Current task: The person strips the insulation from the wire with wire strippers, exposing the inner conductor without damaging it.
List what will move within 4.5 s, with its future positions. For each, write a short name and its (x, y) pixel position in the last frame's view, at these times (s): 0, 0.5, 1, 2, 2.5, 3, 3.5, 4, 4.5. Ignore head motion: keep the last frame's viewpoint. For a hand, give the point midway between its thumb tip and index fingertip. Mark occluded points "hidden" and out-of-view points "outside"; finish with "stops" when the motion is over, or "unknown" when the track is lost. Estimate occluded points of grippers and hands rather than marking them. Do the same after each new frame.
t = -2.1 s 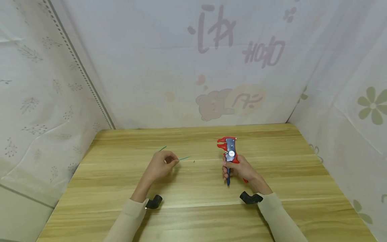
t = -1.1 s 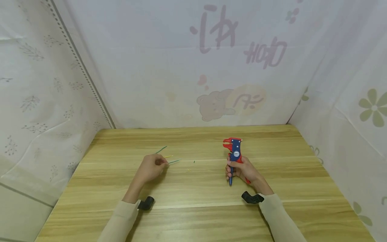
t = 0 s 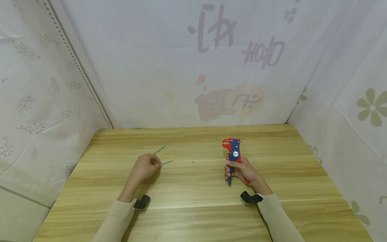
short green wire: (159, 150) (159, 150) (159, 150) (159, 152) (159, 151) (159, 150) (164, 151) (170, 151) (175, 151)
left hand: (155, 167) (155, 161) (153, 153) (152, 154) (152, 153) (153, 153) (159, 153) (165, 152) (170, 153)

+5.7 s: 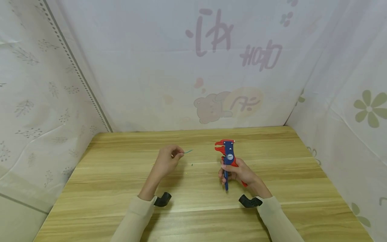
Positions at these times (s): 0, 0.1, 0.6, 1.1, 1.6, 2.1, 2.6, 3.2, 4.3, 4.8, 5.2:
red and blue wire stripper: (230, 157) (230, 157) (227, 158) (225, 159) (224, 160) (222, 161) (220, 163) stops
short green wire: (184, 153) (185, 153) (189, 153) (191, 153) (194, 153) (197, 153) (198, 155) stops
left hand: (179, 155) (179, 155) (183, 155) (187, 155) (188, 154) (190, 155) stops
right hand: (218, 167) (218, 167) (216, 169) (214, 171) (211, 170) (210, 173) (209, 175) (209, 176) stops

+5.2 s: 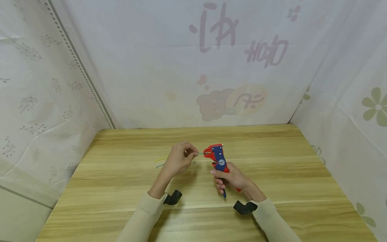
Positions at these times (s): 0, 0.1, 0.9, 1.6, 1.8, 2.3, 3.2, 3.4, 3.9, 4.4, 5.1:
red and blue wire stripper: (221, 162) (221, 162) (221, 163) (221, 162) (222, 160) (222, 161) (233, 159) (235, 159) (240, 159) (246, 158) (252, 159)
short green wire: (201, 153) (201, 153) (201, 154) (201, 154) (200, 154) (197, 155) (190, 155) (187, 155) (178, 154) (170, 154) (165, 153)
left hand: (194, 155) (194, 155) (194, 156) (194, 158) (193, 158) (192, 158) (185, 158) (181, 158) (173, 158) (164, 157) (158, 155)
right hand: (209, 176) (209, 176) (210, 176) (209, 175) (208, 172) (210, 172) (219, 169) (221, 169) (226, 169) (231, 167) (240, 166)

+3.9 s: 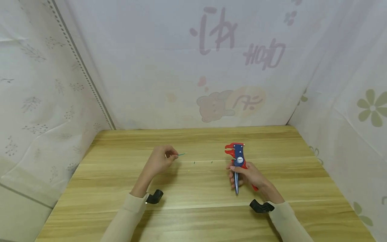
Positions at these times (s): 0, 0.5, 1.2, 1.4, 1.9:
red and blue wire stripper: (239, 159) (245, 158) (251, 159) stops
short green wire: (178, 155) (170, 154) (165, 154) stops
left hand: (173, 158) (165, 157) (159, 155) stops
right hand: (225, 169) (231, 167) (239, 166) (241, 167) (247, 169)

